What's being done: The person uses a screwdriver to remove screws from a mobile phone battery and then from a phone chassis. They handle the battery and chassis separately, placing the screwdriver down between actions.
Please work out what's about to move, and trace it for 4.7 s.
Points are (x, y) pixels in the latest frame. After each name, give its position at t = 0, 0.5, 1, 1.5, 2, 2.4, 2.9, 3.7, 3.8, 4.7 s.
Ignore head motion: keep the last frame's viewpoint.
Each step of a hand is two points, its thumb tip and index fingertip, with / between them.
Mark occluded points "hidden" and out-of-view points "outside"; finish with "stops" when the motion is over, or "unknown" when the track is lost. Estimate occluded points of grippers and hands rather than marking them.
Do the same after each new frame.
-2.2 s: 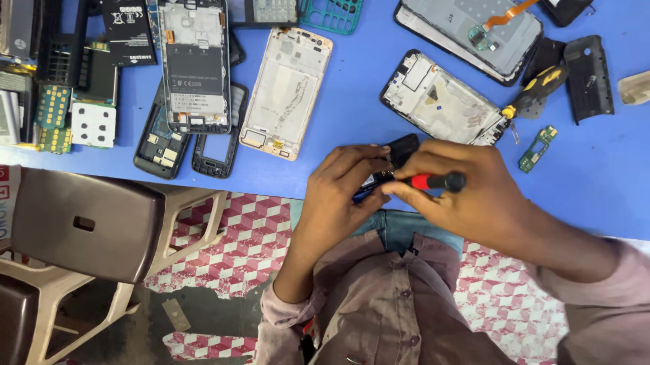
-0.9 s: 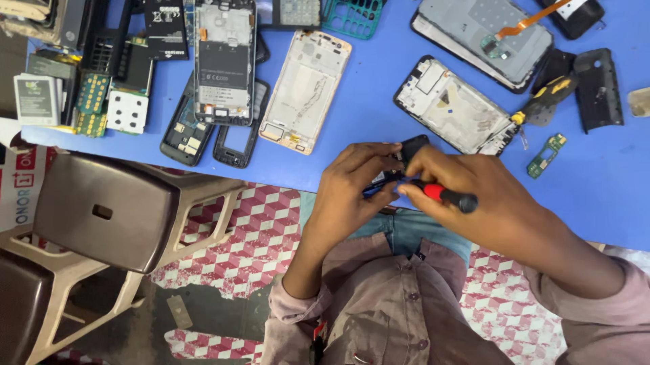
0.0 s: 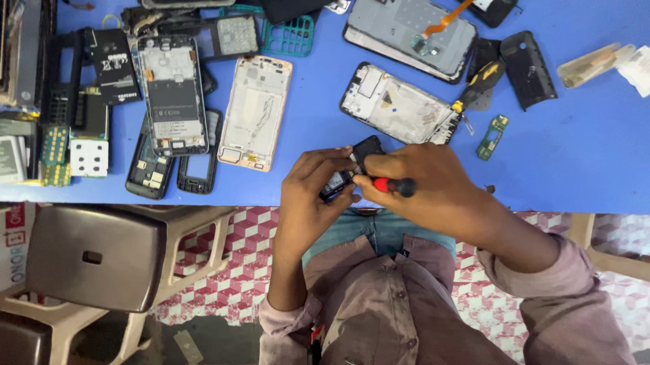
red and black screwdriver: (384, 185) (375, 175) (383, 176) (380, 183) (373, 174) (506, 136) (514, 143) (484, 176) (484, 178) (488, 172)
small black phone with open back: (351, 168) (350, 166) (350, 164) (348, 163) (347, 162) (327, 132) (311, 140) stops
silver smartphone chassis with black rim: (400, 105) (400, 105) (400, 105) (400, 105) (400, 105) (400, 105) (405, 136) (401, 132) (400, 132) (403, 125)
left hand: (351, 190)/(350, 164) (356, 187)/(345, 159) (353, 188)/(345, 161) (351, 188)/(342, 161) (352, 189)/(340, 163) (329, 153)/(311, 107) (418, 173)/(403, 163) (413, 183)/(398, 150) stops
right hand: (359, 188)/(380, 181) (356, 184)/(374, 177) (361, 190)/(379, 177) (379, 196)/(361, 191) (361, 190)/(363, 183) (475, 123)/(474, 102) (489, 132)/(489, 120) (452, 161)/(449, 157) (449, 162)/(446, 158) (453, 155)/(450, 155)

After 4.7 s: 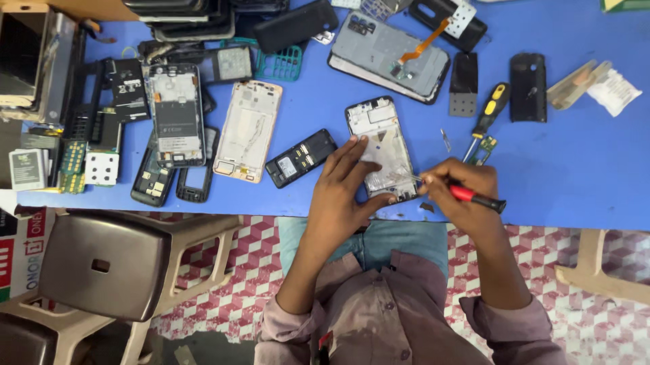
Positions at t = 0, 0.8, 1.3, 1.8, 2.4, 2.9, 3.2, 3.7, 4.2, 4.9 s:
left hand: (392, 201)/(374, 170) (389, 199)/(371, 168) (388, 200)/(371, 171) (387, 199)/(370, 170) (389, 199)/(371, 170) (416, 345)/(439, 284) outside (411, 240)/(402, 183) (399, 208)/(386, 161) (400, 208)/(385, 162)

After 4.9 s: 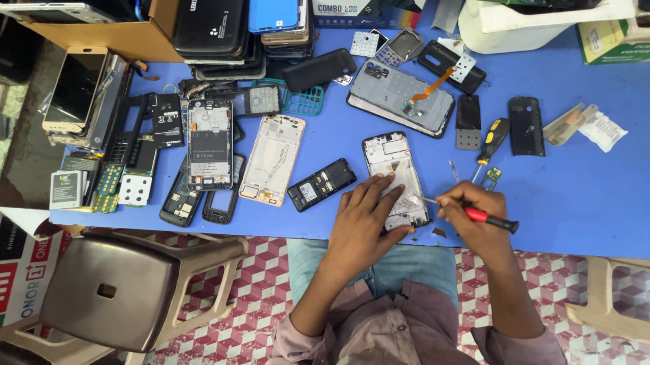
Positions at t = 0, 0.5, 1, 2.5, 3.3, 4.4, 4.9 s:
red and black screwdriver: (472, 213) (465, 219) (467, 218) (467, 217) (468, 218) (467, 220) (464, 223)
left hand: (412, 231)/(397, 187) (412, 233)/(398, 186) (412, 232)/(396, 186) (411, 230)/(395, 185) (411, 229)/(397, 183) (422, 249)/(407, 194) (409, 235)/(395, 190)

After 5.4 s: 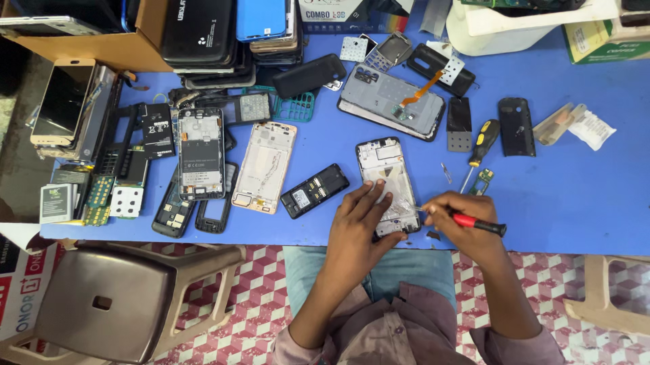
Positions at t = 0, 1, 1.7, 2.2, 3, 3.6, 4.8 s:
red and black screwdriver: (460, 218) (460, 216) (455, 219) (459, 222) (459, 225) (449, 242) (454, 236)
right hand: (429, 207)/(425, 204) (431, 203)/(427, 200) (426, 207)/(423, 203) (429, 211)/(425, 208) (430, 211)/(425, 210) (425, 225)/(422, 220) (426, 221)/(423, 217)

